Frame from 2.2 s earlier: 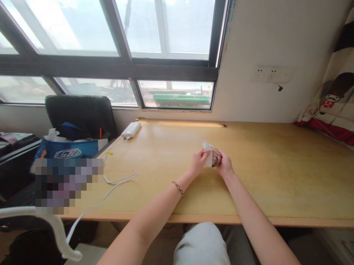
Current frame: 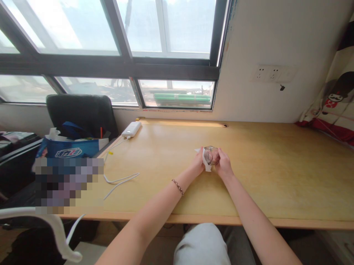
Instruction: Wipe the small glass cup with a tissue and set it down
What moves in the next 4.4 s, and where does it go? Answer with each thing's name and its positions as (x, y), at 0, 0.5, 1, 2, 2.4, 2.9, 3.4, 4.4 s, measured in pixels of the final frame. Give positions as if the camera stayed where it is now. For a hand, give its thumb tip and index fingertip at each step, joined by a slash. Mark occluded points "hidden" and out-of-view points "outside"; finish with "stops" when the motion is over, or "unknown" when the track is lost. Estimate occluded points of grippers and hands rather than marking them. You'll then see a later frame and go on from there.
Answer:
small clear glass cup: (211, 155) (214, 151) (214, 149) (214, 154) (209, 156) (201, 148) (210, 150) (205, 151)
white tissue: (205, 160) (210, 159) (213, 160) (212, 163) (204, 163) (203, 156) stops
left hand: (203, 147)/(210, 151) (209, 150)/(215, 151) (212, 153)/(219, 152) (212, 155)/(215, 149) (203, 147)/(213, 155) (209, 151)/(202, 145) unknown
right hand: (219, 148)/(218, 156) (224, 147)/(221, 152) (225, 147)/(222, 151) (216, 153)/(216, 159) (213, 155)/(211, 161) (212, 151)/(208, 151) (217, 149)/(212, 148) (212, 152)/(210, 148)

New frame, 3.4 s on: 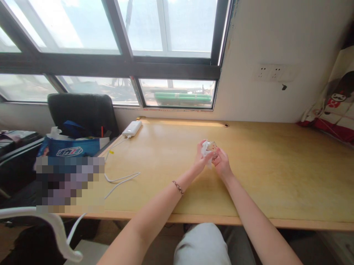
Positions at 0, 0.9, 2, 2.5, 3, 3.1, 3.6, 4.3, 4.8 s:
small clear glass cup: (211, 149) (206, 151) (214, 153) (211, 152) (205, 154) (204, 154) (208, 155) (208, 158) (211, 153)
white tissue: (204, 156) (203, 156) (211, 161) (206, 160) (197, 154) (196, 153) (197, 153) (206, 151) (208, 150)
right hand: (218, 149)/(213, 148) (213, 152)/(211, 148) (223, 149)/(215, 150) (221, 149)/(216, 148) (213, 149)/(206, 147) (213, 149)/(206, 147) (215, 149)/(211, 147) (212, 151)/(210, 148) (220, 148)/(218, 146)

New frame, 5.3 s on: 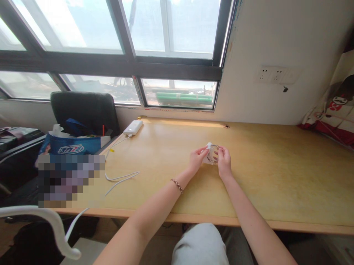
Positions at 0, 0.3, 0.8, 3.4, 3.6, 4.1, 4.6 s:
small clear glass cup: (212, 154) (213, 154) (212, 152) (210, 152) (208, 150) (226, 143) (253, 140)
left hand: (208, 150)/(209, 147) (207, 149)/(211, 154) (204, 148)/(212, 150) (205, 147)/(210, 151) (202, 147)/(207, 149) (205, 148)/(208, 153) (203, 146)/(205, 151)
right hand: (220, 149)/(219, 147) (216, 151)/(218, 146) (216, 150)/(219, 149) (219, 148)/(214, 153) (214, 151)/(215, 147) (225, 148)/(227, 147) (254, 144)/(256, 143)

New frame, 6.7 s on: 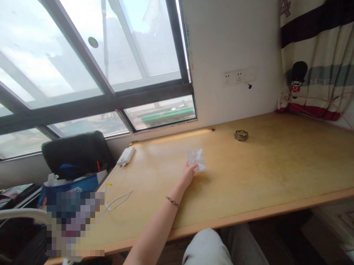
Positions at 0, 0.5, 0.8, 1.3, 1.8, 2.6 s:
white tissue: (196, 160) (200, 164) (202, 166) (197, 160) (205, 161) (206, 165)
left hand: (199, 164)/(197, 159) (198, 163)/(199, 159) (200, 164)/(199, 160) (192, 158)/(196, 157) (199, 164)/(201, 162) (196, 163)/(197, 161)

